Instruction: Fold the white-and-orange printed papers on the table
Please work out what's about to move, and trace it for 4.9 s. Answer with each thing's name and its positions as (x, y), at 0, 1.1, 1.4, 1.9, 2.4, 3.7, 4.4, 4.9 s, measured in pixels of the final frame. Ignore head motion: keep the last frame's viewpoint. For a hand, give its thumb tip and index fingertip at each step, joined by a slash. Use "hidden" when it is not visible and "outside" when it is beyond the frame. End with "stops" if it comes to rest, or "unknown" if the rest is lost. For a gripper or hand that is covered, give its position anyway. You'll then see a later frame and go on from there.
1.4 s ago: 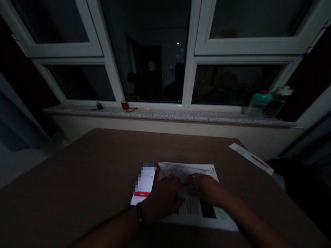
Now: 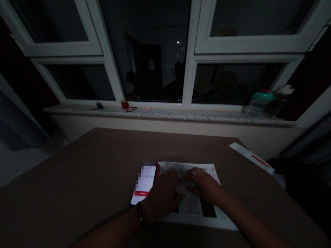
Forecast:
left hand: (183, 197)/(183, 183) (183, 196)/(184, 183) (183, 197)/(183, 183) (178, 192)/(175, 181) (177, 190)/(176, 183) (183, 198)/(186, 187) stops
right hand: (188, 188)/(184, 180) (188, 190)/(182, 181) (189, 189)/(182, 180) (189, 189)/(182, 182) (189, 189)/(183, 182) (188, 183)/(181, 169) (190, 187)/(186, 174) (193, 180)/(188, 171)

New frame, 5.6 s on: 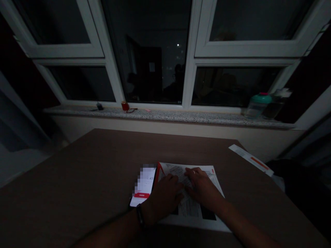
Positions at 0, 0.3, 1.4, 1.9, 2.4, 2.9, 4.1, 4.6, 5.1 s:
white-and-orange printed paper sheet: (179, 189) (179, 189) (177, 182) stops
left hand: (181, 196)/(184, 191) (182, 195)/(183, 189) (180, 189)/(183, 178) (182, 192)/(184, 178) (182, 193)/(184, 177) (182, 191)/(183, 176) (181, 190)/(182, 176) (180, 190)/(184, 178) (180, 192)/(183, 178)
right hand: (189, 186)/(184, 172) (191, 185)/(186, 177) (193, 179)/(187, 172) (188, 183)/(191, 181) (189, 183)/(190, 181) (190, 184)/(191, 182) (189, 183)/(188, 175) (189, 183)/(190, 178) (189, 191)/(193, 189)

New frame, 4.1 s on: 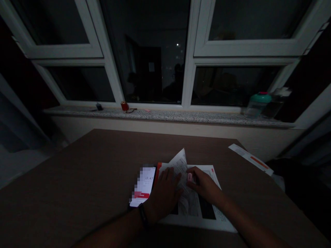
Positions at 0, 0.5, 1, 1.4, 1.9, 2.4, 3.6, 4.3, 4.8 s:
left hand: (181, 190)/(182, 176) (180, 190)/(184, 178) (180, 192)/(183, 178) (180, 192)/(183, 178) (180, 191)/(184, 176) (181, 192)/(183, 176) (183, 197)/(184, 178) stops
right hand: (189, 183)/(188, 175) (189, 183)/(189, 178) (189, 191)/(193, 189) (189, 195)/(193, 192) (189, 185)/(192, 183) (189, 196)/(192, 193) (189, 201)/(191, 197) (188, 194)/(191, 192) (189, 202)/(192, 198)

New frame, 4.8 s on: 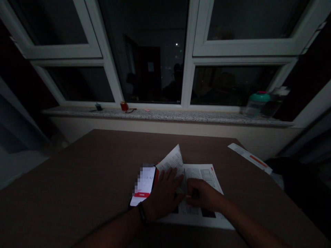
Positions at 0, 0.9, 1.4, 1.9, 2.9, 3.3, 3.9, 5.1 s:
white-and-orange printed paper sheet: (173, 177) (176, 181) (177, 188) (175, 194) (175, 195) (175, 195) (173, 197) (172, 200)
left hand: (182, 196)/(184, 178) (183, 196)/(185, 180) (184, 197)/(185, 186) (183, 197)/(184, 193) (182, 196)/(185, 193) (181, 195)/(185, 191) (184, 196)/(184, 197) (183, 203)/(189, 193)
right hand: (189, 201)/(192, 197) (189, 183)/(192, 184) (189, 185)/(190, 184) (190, 191)/(190, 188) (190, 186)/(192, 185) (191, 178)/(193, 179) (191, 188)/(190, 186) (191, 189)/(193, 187)

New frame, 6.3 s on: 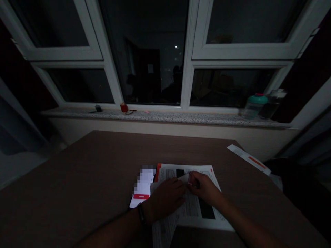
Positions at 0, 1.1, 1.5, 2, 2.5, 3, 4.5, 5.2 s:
white-and-orange printed paper sheet: (168, 205) (165, 205) (166, 205) (160, 203) (159, 204) (162, 203) (166, 205) (166, 205)
left hand: (184, 199)/(187, 195) (183, 201)/(188, 195) (182, 200)/(191, 192) (178, 199)/(188, 194) (181, 199)/(186, 196) (182, 202)/(190, 188) stops
right hand: (191, 186)/(192, 186) (191, 184)/(194, 184) (193, 176)/(196, 178) (194, 176)/(196, 178) (193, 179)/(195, 181) (196, 174)/(199, 177) (193, 180)/(192, 185) (195, 176)/(195, 179)

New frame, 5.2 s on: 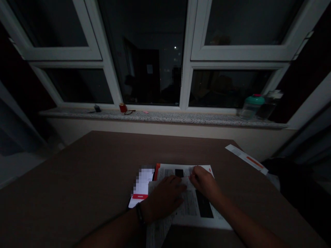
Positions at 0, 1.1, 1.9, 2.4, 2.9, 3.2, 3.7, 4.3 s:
white-and-orange printed paper sheet: (165, 205) (166, 205) (168, 203) (170, 202) (171, 202) (171, 201) (172, 201) (173, 197)
left hand: (182, 200)/(188, 189) (180, 198)/(188, 189) (180, 199)/(188, 185) (179, 200)/(187, 182) stops
right hand: (194, 176)/(194, 179) (193, 177)/(193, 181) (194, 177)/(194, 180) (191, 183)/(192, 185) (192, 176)/(191, 179) (192, 183)/(191, 184) (193, 177)/(192, 180) (191, 184)/(191, 188)

